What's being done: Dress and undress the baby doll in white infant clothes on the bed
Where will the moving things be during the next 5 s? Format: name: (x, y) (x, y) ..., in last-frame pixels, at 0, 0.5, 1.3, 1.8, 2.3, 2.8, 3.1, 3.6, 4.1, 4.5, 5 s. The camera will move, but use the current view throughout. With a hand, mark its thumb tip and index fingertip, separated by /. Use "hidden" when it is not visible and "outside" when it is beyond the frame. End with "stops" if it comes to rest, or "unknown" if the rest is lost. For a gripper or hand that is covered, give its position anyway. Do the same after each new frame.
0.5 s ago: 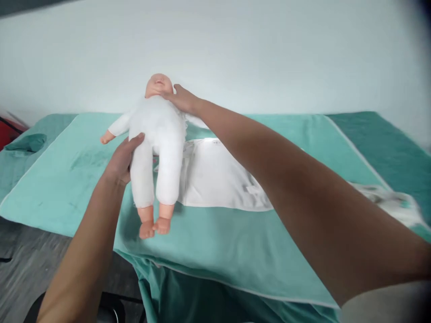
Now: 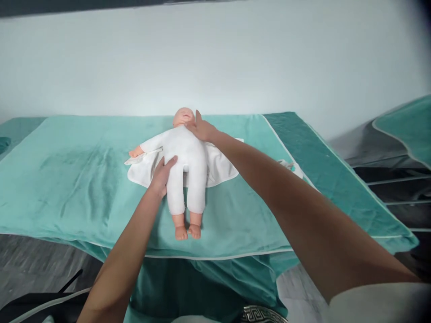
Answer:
baby doll: (185, 151) (187, 154) (198, 154) (194, 154) (194, 154) (183, 151) (178, 152) (179, 152) (178, 154) (175, 152) (168, 152)
left hand: (177, 155)/(177, 153) (166, 159)/(171, 155) (141, 152)/(142, 151) (154, 150)/(153, 152) (152, 146)/(154, 148) (165, 132)/(168, 136) (169, 134)/(171, 136) (175, 132)/(178, 129) (209, 141)/(212, 137) (203, 135)/(209, 131) (195, 135)/(200, 134)
right hand: (185, 122)/(195, 111) (150, 150)/(150, 146) (156, 145)/(164, 144) (157, 147)/(161, 145) (213, 135)/(212, 135) (200, 143)/(199, 134) (194, 148)/(193, 137) (203, 143)/(201, 139) (235, 131)/(236, 131) (232, 138)/(233, 134) (232, 135)/(241, 140)

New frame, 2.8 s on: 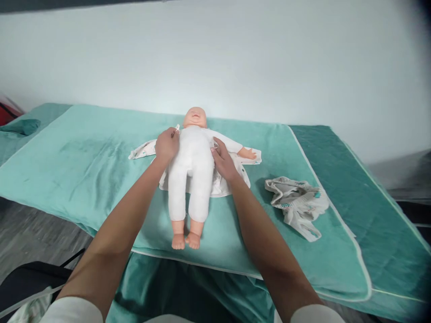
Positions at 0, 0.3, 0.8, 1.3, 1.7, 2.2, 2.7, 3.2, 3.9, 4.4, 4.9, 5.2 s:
baby doll: (192, 153) (187, 154) (188, 155) (186, 156) (184, 154) (177, 153) (178, 153) (184, 159) (182, 161) (182, 161) (190, 156) (193, 147)
white printed baby shirt: (197, 161) (192, 162) (192, 160) (198, 162) (198, 163) (197, 160) (193, 159) (187, 157) (182, 156) (184, 157) (191, 152) (195, 143)
left hand: (176, 132)/(178, 136) (180, 134)/(181, 136) (186, 133)/(189, 131) (221, 147)/(225, 142) (216, 140)/(223, 136) (207, 139)/(213, 138) (213, 144)/(215, 135) (184, 130)/(190, 130) (171, 185)/(171, 180) (159, 176)/(162, 177) (173, 148)/(173, 143) (175, 142)/(177, 139)
right hand: (211, 148)/(211, 139) (203, 152)/(204, 141) (214, 148)/(213, 143) (252, 140)/(254, 140) (247, 147)/(249, 142) (248, 144)/(257, 151) unknown

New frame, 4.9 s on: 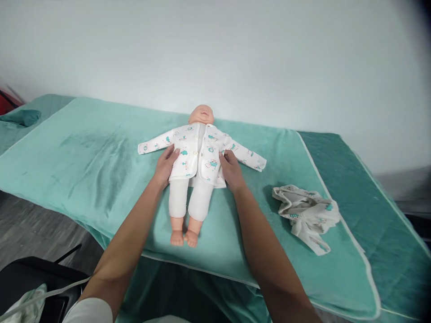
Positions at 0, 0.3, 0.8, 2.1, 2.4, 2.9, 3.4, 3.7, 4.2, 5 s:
baby doll: (197, 158) (201, 148) (202, 149) (200, 154) stops
white printed baby shirt: (199, 153) (203, 144) (203, 146) (198, 152) stops
white printed baby pants: (306, 214) (306, 214) (306, 214) (309, 204) (304, 204) (213, 208) (179, 220) (180, 215) (190, 204) (187, 187)
left hand: (180, 148)/(180, 143) (182, 142)/(183, 139) (176, 173)/(177, 155) (183, 211)/(186, 196) (196, 223)/(198, 207) (196, 191)/(193, 160) (171, 177)/(157, 171) unknown
right hand: (218, 153)/(220, 158) (222, 151)/(221, 146) (217, 169)/(218, 158) (285, 216)/(293, 210) (275, 209)/(271, 205) (199, 174)/(197, 165) (186, 213)/(204, 182) unknown

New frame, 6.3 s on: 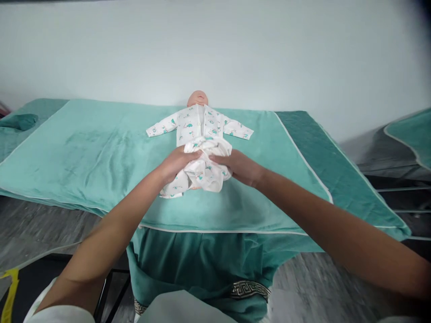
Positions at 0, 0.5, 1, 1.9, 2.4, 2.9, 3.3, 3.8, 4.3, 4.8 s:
white printed baby pants: (200, 166) (203, 187) (208, 184) (198, 163) (194, 164) (189, 165) (191, 166) (191, 163) (196, 165) (200, 164)
left hand: (207, 151)/(206, 149) (208, 178)/(207, 180) (217, 174)/(219, 173) (201, 149)/(199, 147) (191, 143)/(191, 148) (195, 136)/(190, 139) (201, 157)/(198, 151) (199, 136)/(192, 141) (196, 145)/(195, 144) (200, 161)/(198, 156)
right hand: (208, 156)/(204, 153) (205, 180)/(203, 180) (219, 172)/(214, 171) (217, 152)/(218, 146) (195, 148)/(199, 151) (188, 164)/(190, 159) (194, 148)/(198, 148) (191, 161)/(191, 156) (193, 147)/(195, 148) (198, 151)/(204, 151)

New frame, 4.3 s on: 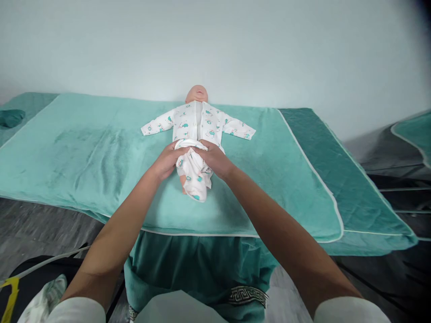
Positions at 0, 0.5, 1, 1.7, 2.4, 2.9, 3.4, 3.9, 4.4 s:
white printed baby pants: (193, 169) (197, 168) (196, 178) (188, 187) (189, 176) (186, 176) (186, 176) (188, 168) (188, 168)
left hand: (193, 147)/(192, 146) (197, 166)/(196, 159) (190, 165)/(189, 165) (177, 188)/(173, 193) (172, 160)/(171, 162) (173, 151)/(169, 151) (173, 167)/(170, 177) (172, 151)/(169, 155) (168, 148)/(168, 156)
right hand: (190, 149)/(192, 150) (195, 153)/(201, 153) (188, 169)/(191, 168) (188, 177)/(191, 175) (187, 174)/(190, 173) (188, 171)/(187, 167) (187, 168)/(182, 164) (190, 159)/(189, 160) (190, 160)/(192, 156)

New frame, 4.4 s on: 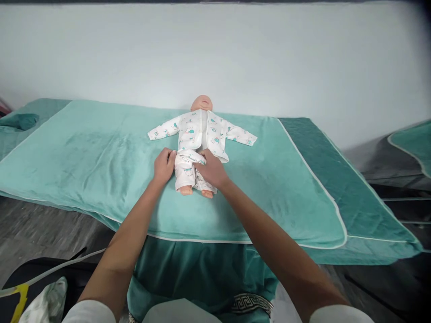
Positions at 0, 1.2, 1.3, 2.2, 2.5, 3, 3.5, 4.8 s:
white printed baby pants: (193, 171) (196, 172) (196, 172) (197, 172) (197, 163) stops
left hand: (174, 152)/(174, 159) (158, 146)/(154, 147) (166, 148)/(163, 147) (182, 159)/(180, 160) (178, 139)/(176, 140) (186, 147)/(185, 143) (185, 154)/(188, 145) (187, 135)/(182, 135)
right hand: (195, 163)/(198, 160) (251, 148)/(255, 151) (241, 152)/(244, 153) (218, 154)/(223, 158) (218, 134)/(225, 138) (219, 143)/(219, 145) (217, 152)/(220, 150) (217, 133)/(218, 132)

